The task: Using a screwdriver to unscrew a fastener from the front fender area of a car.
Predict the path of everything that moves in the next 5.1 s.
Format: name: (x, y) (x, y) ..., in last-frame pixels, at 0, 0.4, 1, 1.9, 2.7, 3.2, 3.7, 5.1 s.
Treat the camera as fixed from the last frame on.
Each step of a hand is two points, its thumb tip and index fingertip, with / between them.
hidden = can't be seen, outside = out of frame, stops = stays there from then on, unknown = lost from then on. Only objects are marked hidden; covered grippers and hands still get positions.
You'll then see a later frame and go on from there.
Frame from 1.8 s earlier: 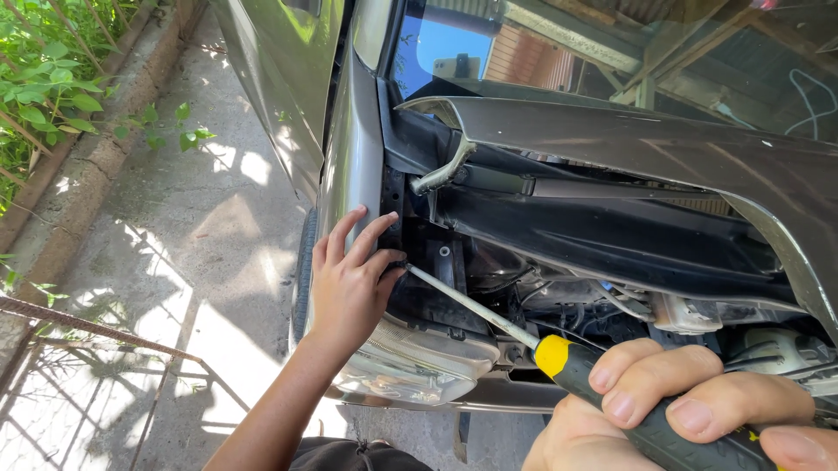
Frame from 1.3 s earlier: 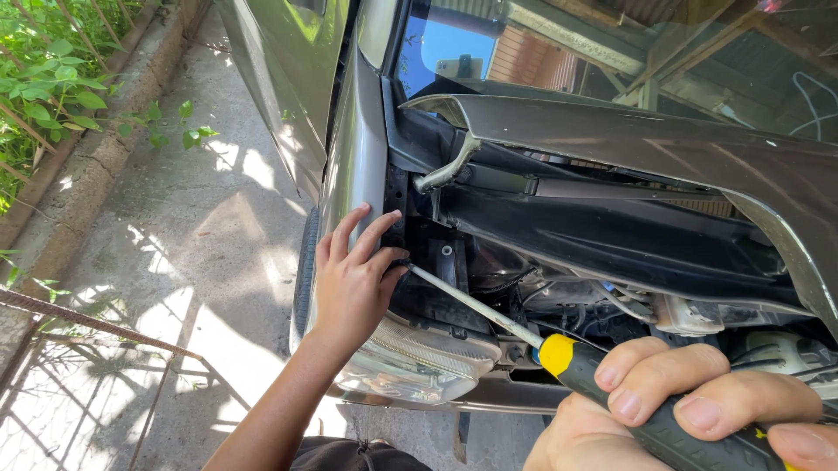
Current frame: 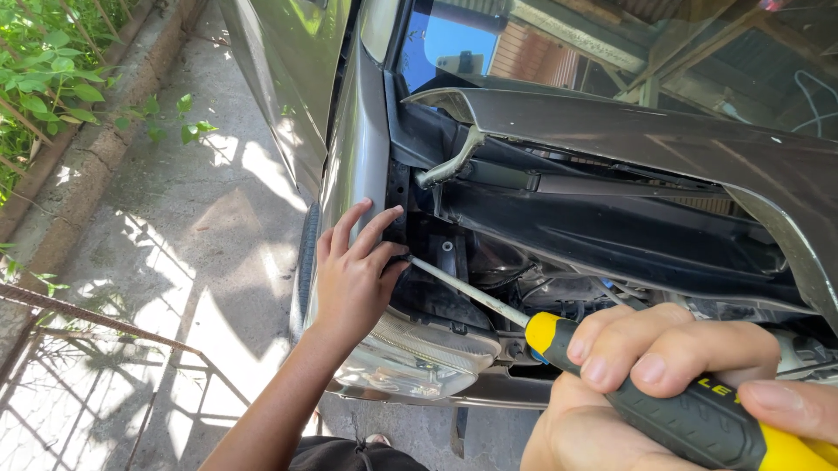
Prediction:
yellow and black screwdriver: (566, 344) (589, 355) (581, 346) (574, 337) (603, 386) (637, 382) (595, 339) (594, 328)
right hand: outside/(746, 395) outside/(780, 417) (783, 455)/(775, 401) (785, 434)/(759, 379) (759, 432)/(684, 336) outside/(802, 451) outside/(788, 380) (803, 459)/(785, 365)

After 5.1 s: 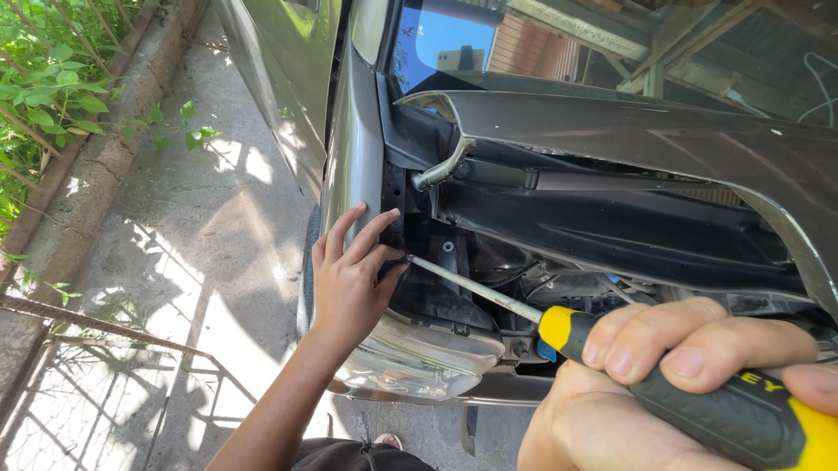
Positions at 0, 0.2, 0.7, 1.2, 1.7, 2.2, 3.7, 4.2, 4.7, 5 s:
yellow and black screwdriver: (579, 339) (570, 331) (571, 331) (582, 297) (603, 273) (592, 304) (591, 339) (602, 380) (587, 358) (612, 312)
right hand: outside/(779, 376) outside/(767, 370) outside/(772, 318) (698, 347)/(770, 229) (709, 235)/(773, 217) (636, 323)/(723, 290) (631, 357)/(728, 330) (627, 394)/(683, 356) (635, 381)/(693, 293) (664, 255)/(757, 260)

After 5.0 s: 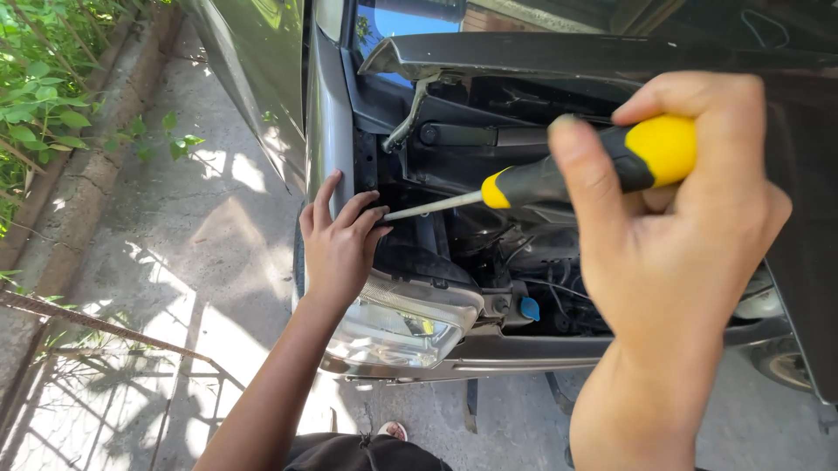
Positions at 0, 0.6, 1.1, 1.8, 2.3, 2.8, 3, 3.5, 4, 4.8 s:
yellow and black screwdriver: (530, 183) (513, 207) (520, 249) (501, 264) (493, 252) (486, 256) (513, 240) (491, 256) (502, 230) (482, 232)
right hand: (560, 124)/(628, 117) (541, 166)/(611, 164) (529, 287)/(586, 228) (533, 323)/(569, 285) (598, 321)/(572, 290) (541, 297)/(608, 208) (509, 277)/(599, 236) (517, 376)/(574, 202) (499, 253)/(590, 220) (453, 246)/(577, 192)

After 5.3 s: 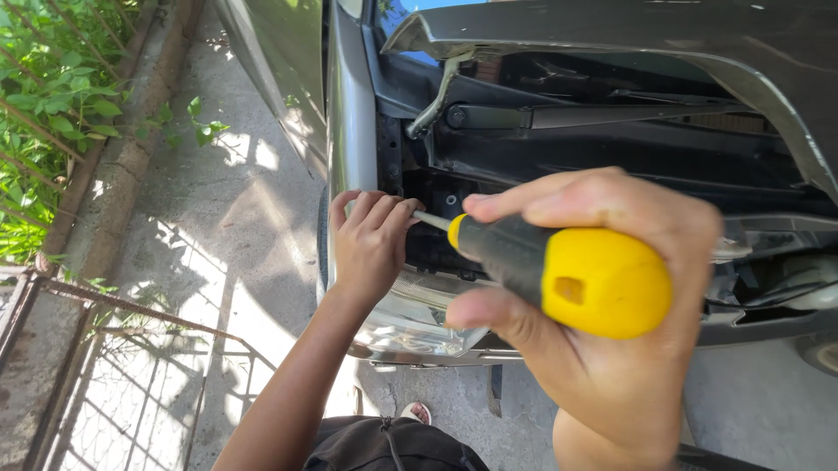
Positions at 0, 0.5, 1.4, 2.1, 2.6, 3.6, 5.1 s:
yellow and black screwdriver: (511, 251) (502, 295) (568, 314) (522, 283) (510, 240) (548, 258) (595, 221)
left hand: (412, 206)/(414, 205) (394, 212)/(408, 211) (397, 215)/(410, 208) (398, 217)/(400, 221) (406, 215)/(405, 214) (395, 212)/(401, 216) (423, 219)/(418, 208)
right hand: (449, 322)/(539, 207) (464, 301)/(486, 268) (489, 330)/(517, 261) (421, 343)/(485, 232) (434, 282)/(501, 198) (485, 304)/(550, 225) (495, 270)/(623, 165)

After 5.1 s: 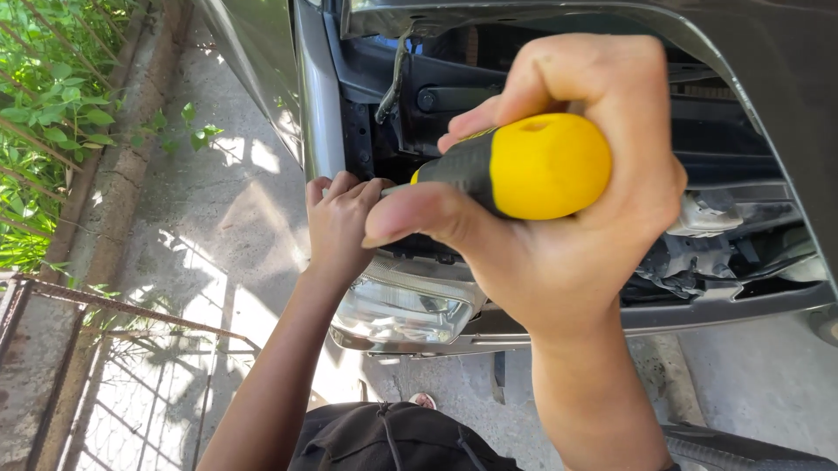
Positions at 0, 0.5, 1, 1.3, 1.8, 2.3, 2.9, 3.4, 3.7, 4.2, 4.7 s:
yellow and black screwdriver: (478, 173) (479, 182) (421, 221) (442, 225) (408, 249) (468, 257) (413, 380) (434, 264) (432, 328) (461, 229) (464, 261)
left hand: (393, 206)/(388, 195) (364, 203)/(381, 197) (390, 190)/(381, 195) (394, 191)/(379, 200) (391, 192)/(381, 192) (375, 198)/(381, 201) (373, 212)/(387, 196) (381, 210)/(389, 193) (369, 209)/(386, 194) (382, 197)/(381, 195) (369, 200)/(389, 193)
right hand: (376, 229)/(508, 114) (377, 241)/(481, 108) (412, 283)/(459, 124) (373, 271)/(423, 117) (375, 276)/(430, 163) (345, 277)/(491, 214) (361, 395)/(368, 350) (357, 320)/(472, 164) (385, 352)/(421, 285) (371, 244)/(489, 182) (480, 306)/(540, 194)

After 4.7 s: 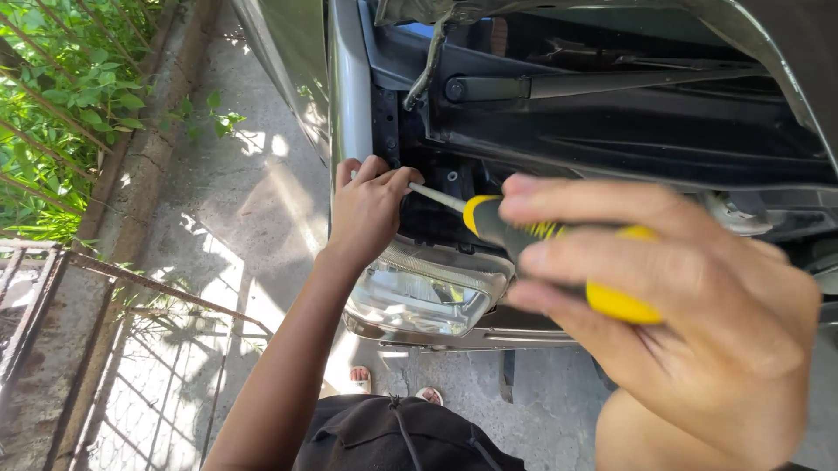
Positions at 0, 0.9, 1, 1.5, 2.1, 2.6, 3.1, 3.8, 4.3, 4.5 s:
yellow and black screwdriver: (508, 226) (544, 192) (538, 171) (540, 171) (517, 196) (548, 223) (531, 203) (532, 217) (505, 231) (532, 184)
left hand: (395, 184)/(415, 179) (404, 183)/(401, 168) (404, 182)/(401, 172) (405, 182)/(401, 173) (405, 183)/(400, 175) (405, 181)/(401, 175) (404, 179)/(401, 176) (405, 179)/(400, 176) (414, 189)/(402, 169) (413, 187)/(402, 168)
right hand: (521, 270)/(587, 162) (569, 220)/(657, 157) (618, 231)/(651, 119) (619, 206)/(658, 98) (542, 230)/(573, 191) (559, 244)/(615, 204) (792, 286)/(587, 224) (559, 255)/(594, 232) (513, 293)/(530, 269) (540, 154)/(599, 154)

